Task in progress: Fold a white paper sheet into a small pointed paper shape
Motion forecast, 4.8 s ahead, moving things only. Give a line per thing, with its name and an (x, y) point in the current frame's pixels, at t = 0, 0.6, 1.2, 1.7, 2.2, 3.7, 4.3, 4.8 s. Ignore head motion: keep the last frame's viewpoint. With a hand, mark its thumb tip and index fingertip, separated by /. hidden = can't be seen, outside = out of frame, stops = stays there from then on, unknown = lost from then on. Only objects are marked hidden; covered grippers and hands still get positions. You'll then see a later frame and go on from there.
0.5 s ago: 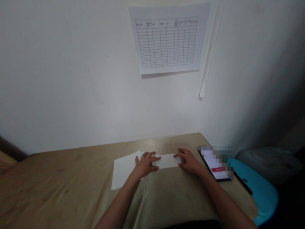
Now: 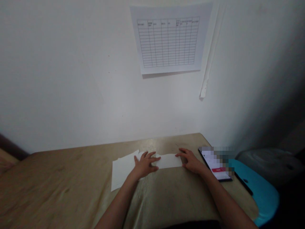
left hand: (157, 169)/(160, 159) (163, 167)/(162, 158) (167, 165)/(166, 156) (169, 165)/(166, 157) (165, 165)/(166, 156) (167, 165)/(162, 158) (169, 164)/(161, 156) (161, 166)/(161, 158)
right hand: (185, 166)/(176, 156) (180, 163)/(175, 160) (174, 163)/(171, 156) (173, 164)/(170, 155) (177, 164)/(171, 156) (175, 164)/(175, 154) (173, 164)/(175, 154) (181, 164)/(176, 154)

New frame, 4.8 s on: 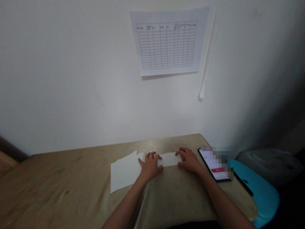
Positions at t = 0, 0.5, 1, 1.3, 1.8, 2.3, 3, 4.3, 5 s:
left hand: (161, 167)/(161, 159) (155, 169)/(161, 160) (162, 169)/(162, 158) (162, 169)/(163, 160) (165, 169)/(163, 160) (167, 171)/(164, 161) (167, 171)/(163, 161) (169, 170)/(165, 159) (169, 171)/(170, 160)
right hand: (180, 164)/(176, 155) (186, 164)/(178, 157) (181, 166)/(176, 157) (179, 163)/(178, 162) (175, 163)/(174, 164) (176, 163)/(175, 162) (175, 159)/(175, 160) stops

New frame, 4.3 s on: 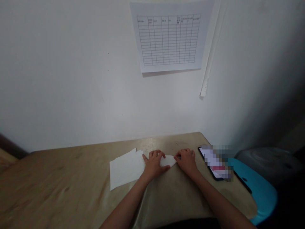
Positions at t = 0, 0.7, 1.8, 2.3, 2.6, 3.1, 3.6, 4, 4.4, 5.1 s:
right hand: (176, 156)/(176, 158) (176, 157)/(176, 157) (183, 158)/(179, 151) (184, 156)/(179, 154) (180, 157)/(177, 154) (176, 162)/(175, 153) (172, 167)/(173, 154) (171, 169)/(173, 155) (173, 166)/(174, 156) (177, 162)/(174, 155)

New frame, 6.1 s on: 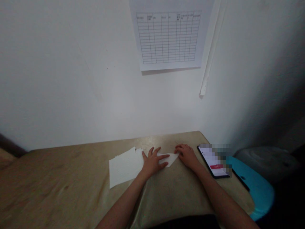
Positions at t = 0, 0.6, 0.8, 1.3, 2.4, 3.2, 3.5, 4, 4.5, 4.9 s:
right hand: (182, 155)/(175, 154) (182, 155)/(175, 153) (180, 156)/(175, 154) (172, 164)/(173, 153) (181, 154)/(177, 154) (170, 166)/(174, 153) (172, 164)/(175, 154) (180, 154)/(176, 153) (184, 154)/(176, 153) (178, 161)/(176, 155)

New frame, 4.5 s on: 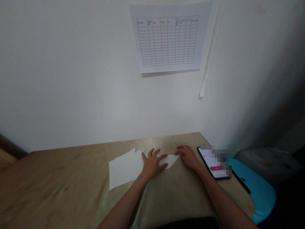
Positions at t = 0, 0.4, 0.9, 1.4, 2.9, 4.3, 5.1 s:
small folded white paper: (169, 161) (167, 158) (167, 158) (167, 156) (168, 153) (165, 157) (167, 160)
left hand: (167, 165)/(167, 156) (162, 161)/(164, 156) (166, 167)/(166, 157) (166, 163)/(166, 158) (160, 155)/(161, 155) (162, 162)/(163, 155) (167, 167)/(166, 158)
right hand: (184, 156)/(176, 154) (178, 162)/(176, 157) (177, 164)/(175, 159) (177, 160)/(173, 155) (176, 151)/(177, 154) (174, 160)/(171, 158) (174, 156)/(173, 155)

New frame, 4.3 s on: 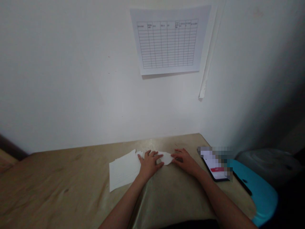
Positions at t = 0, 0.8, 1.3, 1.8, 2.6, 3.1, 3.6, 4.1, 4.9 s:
left hand: (162, 163)/(163, 156) (167, 168)/(166, 159) (167, 167)/(166, 159) (169, 167)/(165, 159) stops
right hand: (174, 161)/(171, 160) (174, 157)/(173, 157) stops

